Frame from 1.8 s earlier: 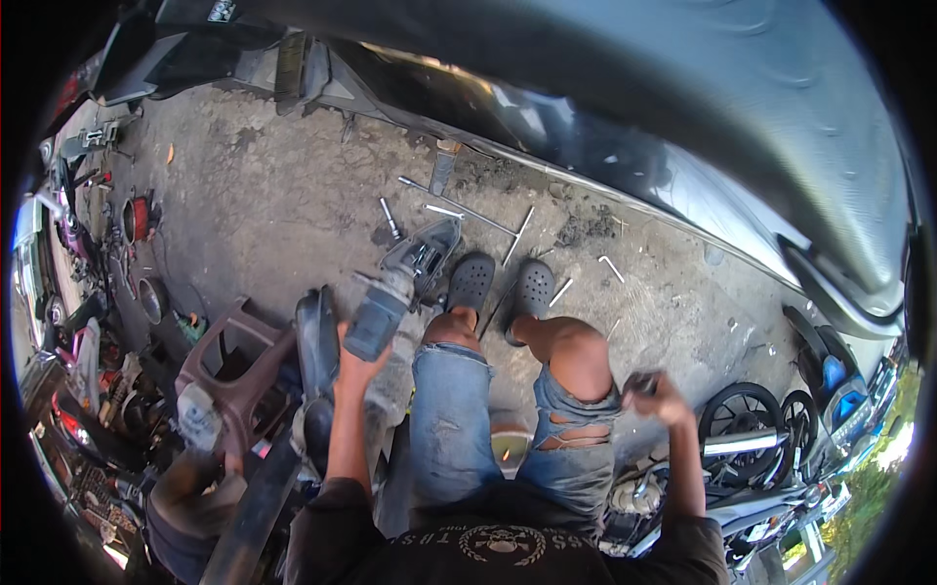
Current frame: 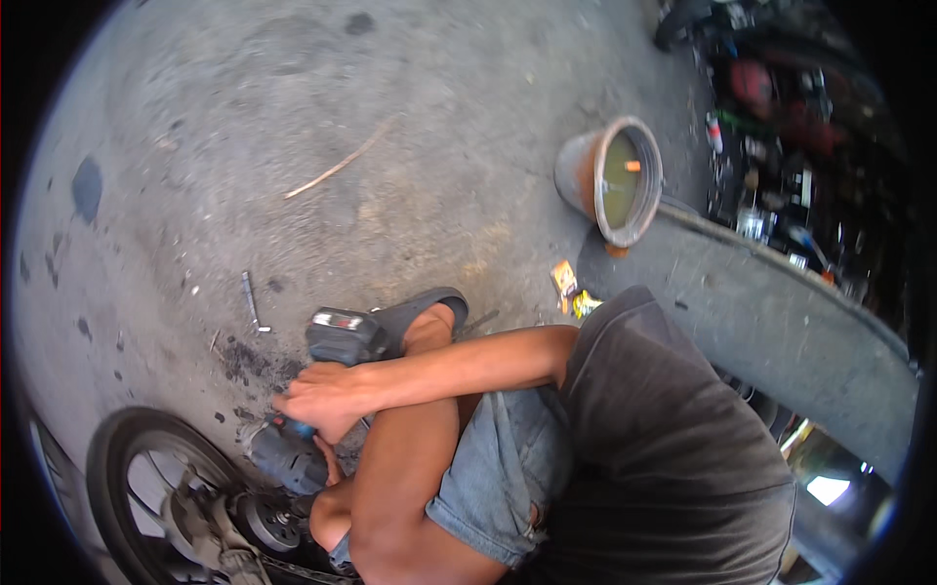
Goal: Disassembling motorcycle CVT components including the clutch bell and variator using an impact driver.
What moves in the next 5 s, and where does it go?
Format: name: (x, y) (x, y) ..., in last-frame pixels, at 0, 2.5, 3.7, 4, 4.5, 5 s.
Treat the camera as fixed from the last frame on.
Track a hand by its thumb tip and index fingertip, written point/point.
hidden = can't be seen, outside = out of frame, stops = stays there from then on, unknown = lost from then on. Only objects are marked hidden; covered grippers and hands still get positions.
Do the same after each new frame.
cordless impact driver: (300, 431) (352, 450) (335, 456) (342, 462) (340, 481) (338, 485)
left hand: (300, 424)/(290, 423) (308, 501)/(317, 492) (295, 544)/(247, 472) (291, 544)/(245, 484) (288, 535)/(245, 485) (286, 534)/(248, 493)
right hand: (328, 432)/(287, 404) (349, 443)/(342, 441) (347, 460)/(332, 452) (345, 465)/(338, 456) (342, 473)/(341, 463) (343, 475)/(349, 466)

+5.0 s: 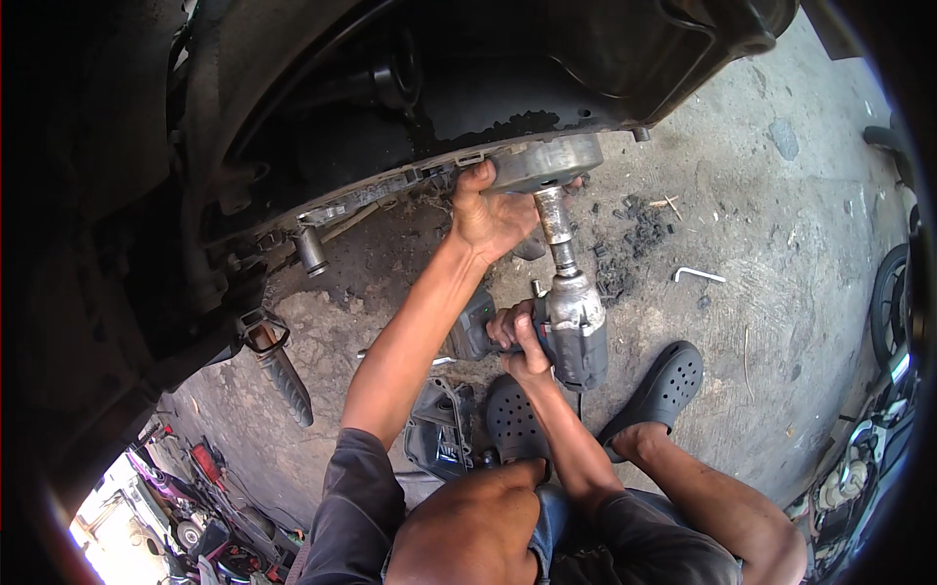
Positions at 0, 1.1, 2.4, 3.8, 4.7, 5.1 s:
cordless impact driver: (559, 331) (560, 331) (630, 436) (740, 380) stops
steel socket with adapter: (555, 221) (553, 221) hidden (534, 347) stops
small clutch nut: hidden hidden hidden hidden (532, 289) (564, 307)
left hand: (485, 164)/(556, 140) (484, 159)/(547, 140) (442, 292)/(434, 297) (464, 209)/(503, 232) (508, 269)/(541, 254) (547, 298)/(567, 291)
right hand: (518, 321)/(514, 327) (519, 320)/(510, 307) (639, 442)/(628, 396) (562, 184)/(541, 193) (544, 314)/(547, 275) (562, 321)/(565, 298)

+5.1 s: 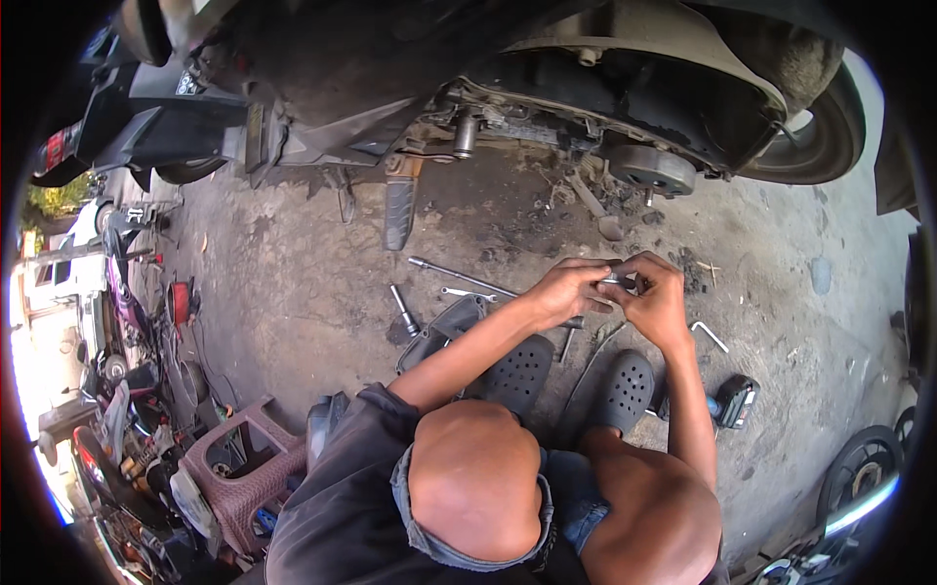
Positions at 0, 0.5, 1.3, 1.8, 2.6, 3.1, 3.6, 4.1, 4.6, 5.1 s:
small clutch nut: (615, 278) (649, 275) hidden hidden hidden hidden (546, 303) (480, 314) (433, 371) hidden
round metal clutch bell: (651, 168) (651, 168) (650, 165) (646, 172) (622, 259) (570, 312) (393, 399) (427, 377) (428, 373) (425, 363)
left hand: (607, 263)/(620, 268) (579, 212)/(590, 223) (640, 149)/(626, 153) (643, 162)/(628, 161) (568, 209)/(600, 232) (530, 281)/(541, 296) (366, 395)/(371, 399) (408, 367)/(408, 369) (404, 366)/(401, 366) (401, 364)/(399, 363)
right hand: (609, 287)/(618, 271) (645, 290)/(646, 262) (676, 162)/(663, 193) (676, 172)/(661, 196) (637, 293)/(662, 246) (605, 307)/(592, 264) (530, 299)/(528, 299) (473, 328)/(463, 318) (451, 372)/(430, 372) (440, 380)/(426, 378)

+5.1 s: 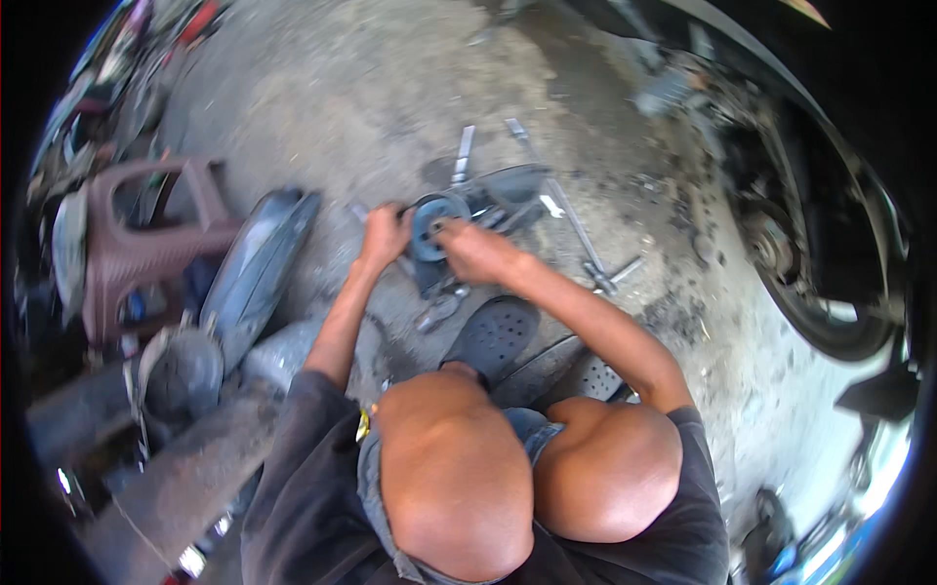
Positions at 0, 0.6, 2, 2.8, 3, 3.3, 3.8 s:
driven pulley and clutch assembly: (770, 241) (770, 241) (725, 297) (716, 309) (712, 308) (696, 301) (747, 300)
left hand: (408, 211)/(403, 209) (653, 200)/(632, 195) (697, 292)/(679, 256) (686, 272)/(681, 269) (677, 268)/(674, 267) (652, 256)/(647, 256) (703, 362)/(717, 265)
right hand: (451, 254)/(438, 243) (782, 268)/(742, 244) (735, 328)/(719, 282) (721, 337)/(704, 288) (719, 338)/(701, 287) (713, 333)/(691, 283) (741, 332)/(721, 277)

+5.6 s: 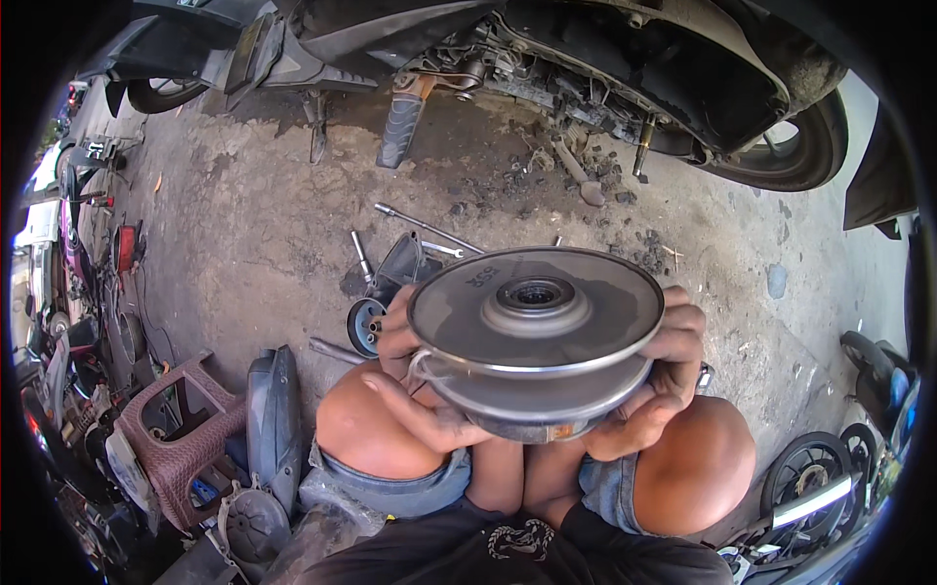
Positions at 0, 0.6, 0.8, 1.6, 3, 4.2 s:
driven pulley and clutch assembly: (534, 339) (518, 340) (518, 343) (570, 362) hidden (511, 287)
left hand: (476, 376)/(355, 387) (410, 385)/(348, 333) (435, 388)/(363, 339) (499, 401)/(486, 339) outside/(826, 257) (664, 420)/(663, 394)
right hand: (671, 424)/(630, 348) (649, 390)/(612, 329) (651, 360)/(612, 322) (685, 377)/(648, 328) outside (772, 375)/(767, 371)

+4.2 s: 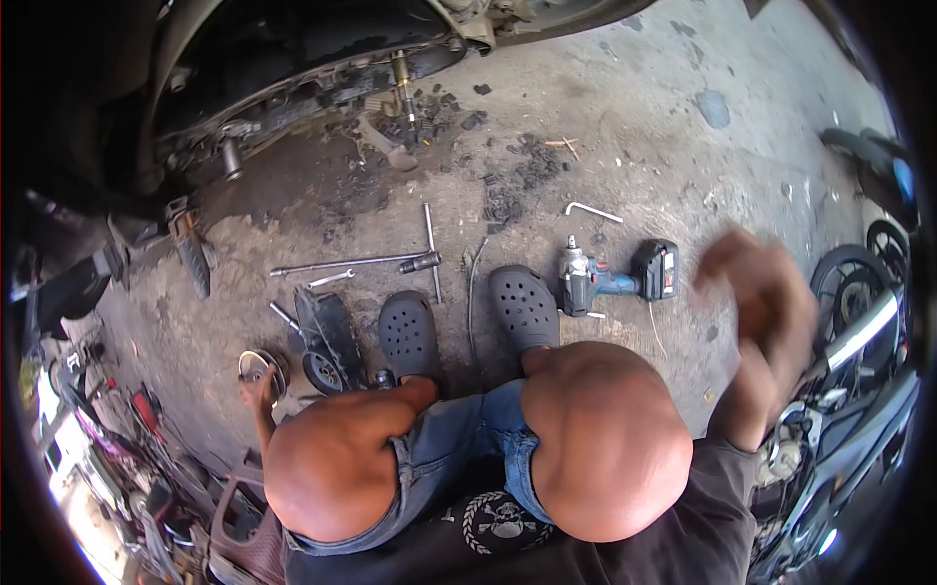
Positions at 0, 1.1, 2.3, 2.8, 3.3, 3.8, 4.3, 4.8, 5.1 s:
cordless impact driver: (608, 279) (615, 268) (323, 226) (308, 205) (296, 201) (306, 203) (316, 198) stops
left hand: (498, 432)/(503, 392) (266, 300)/(273, 309) (227, 162)/(236, 146) (249, 143)/(267, 141) (242, 139)/(255, 137) (241, 142)/(241, 151) (247, 149)/(245, 140) (244, 167)/(246, 155) (241, 171)/(248, 164)
right hand: (710, 298)/(712, 284) (617, 285)/(627, 261) (312, 217)/(311, 191) (323, 204)/(308, 172) (311, 195)/(302, 169) (309, 196)/(307, 175) (316, 186)/(314, 169) (312, 190)/(314, 172) (301, 197)/(304, 174)

